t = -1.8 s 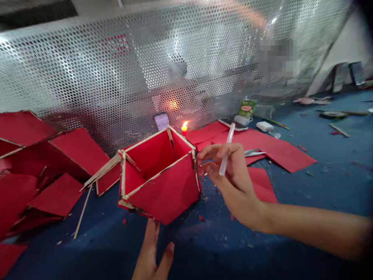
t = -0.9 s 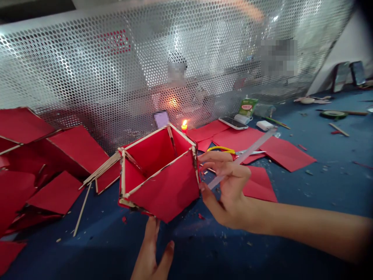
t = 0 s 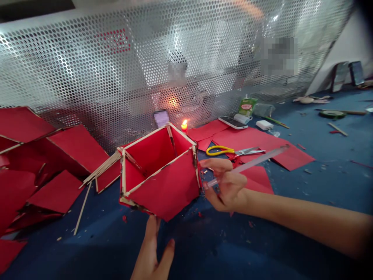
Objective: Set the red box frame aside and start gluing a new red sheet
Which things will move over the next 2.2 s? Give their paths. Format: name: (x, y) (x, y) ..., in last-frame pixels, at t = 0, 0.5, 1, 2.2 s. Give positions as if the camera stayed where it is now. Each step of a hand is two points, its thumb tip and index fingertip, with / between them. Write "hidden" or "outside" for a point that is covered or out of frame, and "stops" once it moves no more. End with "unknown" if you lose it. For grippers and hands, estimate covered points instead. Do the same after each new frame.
translucent hot glue stick: (246, 166) (246, 171) (245, 177) (249, 168)
right hand: (204, 185)/(214, 183) (201, 189)/(206, 192) (200, 184)/(202, 188) (200, 183)/(202, 183)

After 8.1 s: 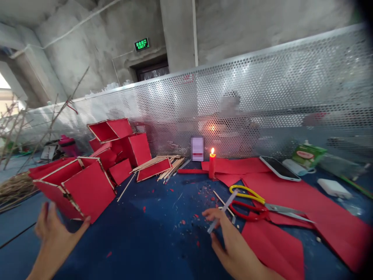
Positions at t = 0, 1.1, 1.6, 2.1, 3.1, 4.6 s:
red paper box with stick frame: (79, 189) hidden hidden (45, 216) (78, 192) hidden
translucent hot glue stick: (223, 211) (223, 213) (222, 214) (221, 214) (220, 213) (256, 186)
scissors with yellow and red handles: (265, 207) (265, 207) (265, 207) (265, 207) (265, 207) (252, 202)
right hand: (216, 234)/(206, 217) (218, 235)/(207, 222) (218, 237)/(207, 223) (218, 237)/(207, 224) (217, 239)/(205, 226) (256, 209)/(249, 194)

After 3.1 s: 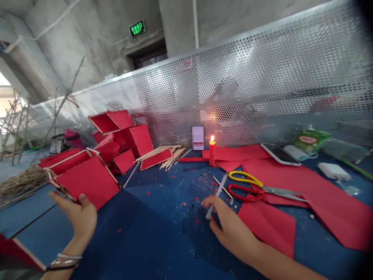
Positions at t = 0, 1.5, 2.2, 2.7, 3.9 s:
red paper box with stick frame: (85, 180) hidden (102, 174) stops
translucent hot glue stick: (217, 195) (254, 170) (247, 161) (238, 181) (265, 181)
scissors with yellow and red handles: (262, 189) (248, 184) (243, 176) (234, 174) (229, 169)
left hand: (91, 194)/(49, 193) (196, 218)/(209, 219) (196, 212)/(207, 215) (197, 211)/(208, 215) (197, 213)/(208, 219)
right hand: (214, 217)/(203, 207) (252, 192)/(247, 179) (255, 179)/(242, 182) (245, 184)/(239, 188) (282, 198)/(262, 189)

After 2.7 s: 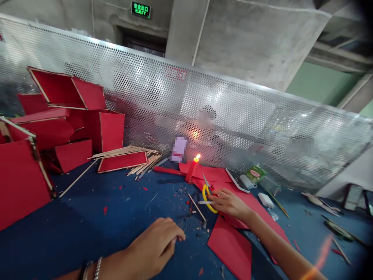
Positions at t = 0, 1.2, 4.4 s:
translucent hot glue stick: (210, 202) (230, 204) hidden
stack of red paper sheets: (254, 205) (254, 205) (269, 166)
left hand: (173, 239)/(185, 244) (173, 242)/(186, 250) (171, 247)/(185, 254)
right hand: (216, 206)/(209, 209) (240, 222)/(226, 211) (267, 205)/(255, 200)

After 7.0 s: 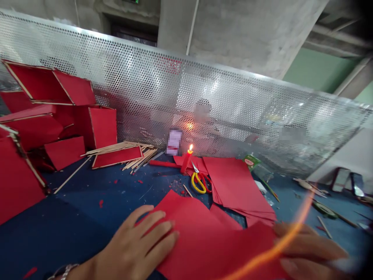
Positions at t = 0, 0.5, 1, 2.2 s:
translucent hot glue stick: hidden (212, 200) (204, 197) (188, 222)
large red paper sheet: (213, 241) (155, 234) (137, 230) (137, 227)
left hand: (156, 242)/(176, 239) (108, 258)/(124, 252) (160, 272)/(175, 249) (153, 261)/(172, 235)

